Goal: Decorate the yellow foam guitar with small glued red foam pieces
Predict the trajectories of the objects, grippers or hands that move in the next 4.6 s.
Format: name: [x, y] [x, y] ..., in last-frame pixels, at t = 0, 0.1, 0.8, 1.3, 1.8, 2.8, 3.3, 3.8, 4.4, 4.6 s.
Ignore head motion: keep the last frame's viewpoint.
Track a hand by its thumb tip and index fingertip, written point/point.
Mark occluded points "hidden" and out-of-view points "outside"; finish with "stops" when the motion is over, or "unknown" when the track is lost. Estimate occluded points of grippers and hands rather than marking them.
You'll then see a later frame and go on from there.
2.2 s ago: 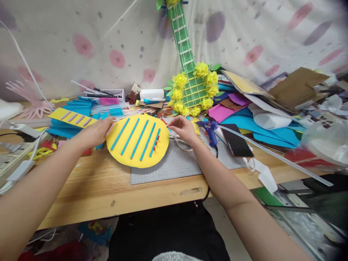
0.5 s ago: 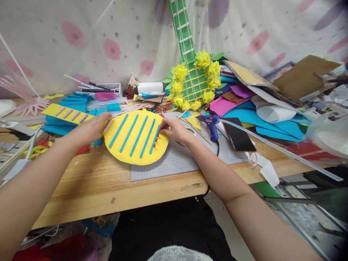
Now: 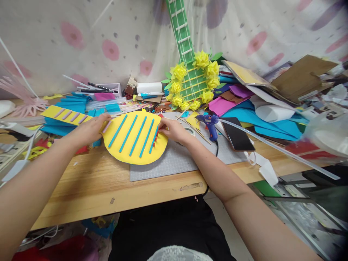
yellow foam guitar: [129, 135] [129, 135] [124, 127] [129, 116] [132, 104] [134, 109] [134, 114] [132, 130] [134, 131] [134, 132]
left hand: [98, 132]/[111, 118] [97, 132]/[110, 118] [94, 107]/[79, 79] [95, 121]/[96, 117] [112, 125]/[113, 118] [115, 127]/[112, 119] [110, 133]/[107, 129] [105, 134]/[99, 128] [119, 135]/[122, 131] [118, 135]/[123, 131]
right hand: [160, 131]/[159, 130] [161, 131]/[158, 126] [160, 127]/[157, 122] [163, 125]/[163, 121] [161, 125]/[165, 123] [162, 128]/[162, 125] [162, 130]/[162, 129] [165, 126]/[164, 125] [161, 137]/[159, 136] [160, 138]/[158, 137]

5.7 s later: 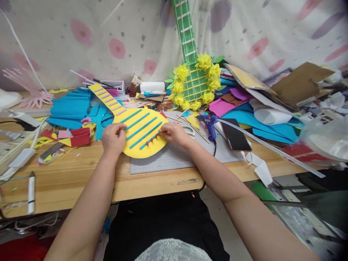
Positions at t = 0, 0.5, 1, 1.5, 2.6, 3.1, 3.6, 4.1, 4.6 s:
yellow foam guitar: [136, 128] [137, 127] [132, 126] [130, 124] [127, 121] [128, 120] [129, 122] stops
small red foam piece: [159, 133] [160, 128] [160, 128] [160, 128] [157, 119] [158, 119] [156, 117] stops
left hand: [121, 131]/[126, 128] [120, 130]/[126, 127] [109, 119]/[106, 116] [114, 118]/[113, 115] [156, 120]/[155, 123] [157, 121]/[155, 123] [156, 114]/[153, 117] [142, 114]/[144, 113] [138, 116]/[140, 114]
right hand: [161, 132]/[160, 135] [173, 125]/[168, 122] [166, 125]/[164, 120] [163, 113]/[160, 112] [159, 121]/[156, 120] [159, 121]/[157, 120] [172, 120]/[170, 115] [207, 130]/[215, 131] [206, 123]/[208, 124]

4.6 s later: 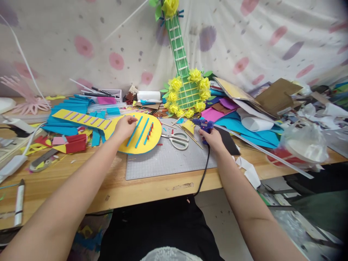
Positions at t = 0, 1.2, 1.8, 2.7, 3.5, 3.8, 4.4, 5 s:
blue hot glue gun: [204, 126] [198, 118] [204, 118] [197, 117] [165, 108] [163, 105] [161, 108] [160, 108]
small blue foam scrap: hidden [183, 114] [138, 137] [60, 178] stops
left hand: [135, 123]/[137, 121] [182, 114]/[181, 116] [178, 112]/[178, 112] unknown
right hand: [199, 130]/[201, 131] [194, 123]/[196, 126] [198, 119]/[198, 123] [191, 119]/[192, 122] [162, 111]/[170, 118] [161, 109]/[169, 115] [160, 111]/[169, 115] [159, 113]/[168, 116]

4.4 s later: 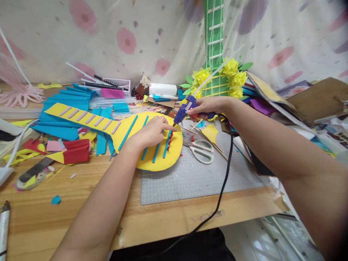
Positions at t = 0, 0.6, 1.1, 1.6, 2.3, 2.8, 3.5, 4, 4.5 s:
blue hot glue gun: [186, 109] [184, 110] [183, 109] [182, 109] [178, 108] [175, 109] [188, 98] [204, 117] [192, 114]
right hand: [185, 114]/[195, 119] [183, 116]/[193, 120] [182, 116]/[191, 119] [180, 117]/[191, 118] [181, 115]/[188, 113] [176, 111]/[184, 111] [188, 107]/[194, 110] [203, 120]/[207, 128] unknown

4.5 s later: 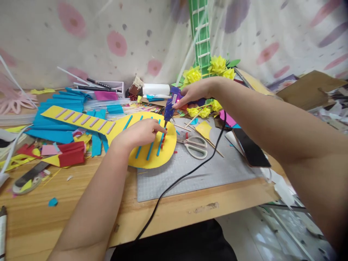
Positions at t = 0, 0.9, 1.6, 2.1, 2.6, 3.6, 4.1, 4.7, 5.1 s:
blue hot glue gun: [183, 112] [164, 109] [163, 111] [163, 111] [166, 106] [185, 88] [167, 110] [164, 115] [164, 115]
left hand: [152, 135]/[165, 134] [154, 137]/[167, 135] [153, 140]/[166, 136] [152, 140]/[166, 136] [151, 139]/[164, 135] [145, 139]/[160, 136] [148, 145]/[162, 141] [151, 147]/[164, 143] [152, 145]/[165, 143]

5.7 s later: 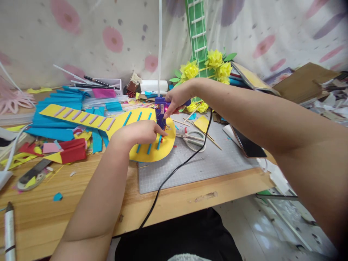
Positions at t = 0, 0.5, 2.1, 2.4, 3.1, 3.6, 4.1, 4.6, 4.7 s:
blue hot glue gun: [161, 109] [161, 110] [223, 79] [225, 108] [218, 122] [224, 125] stops
right hand: [165, 120]/[173, 113] [164, 117]/[173, 111] [214, 86]/[215, 94] [216, 111]/[216, 116] [215, 127]/[218, 125] [211, 141]/[214, 141] [171, 122]/[169, 120] [168, 125]/[164, 124] [167, 125]/[164, 124]

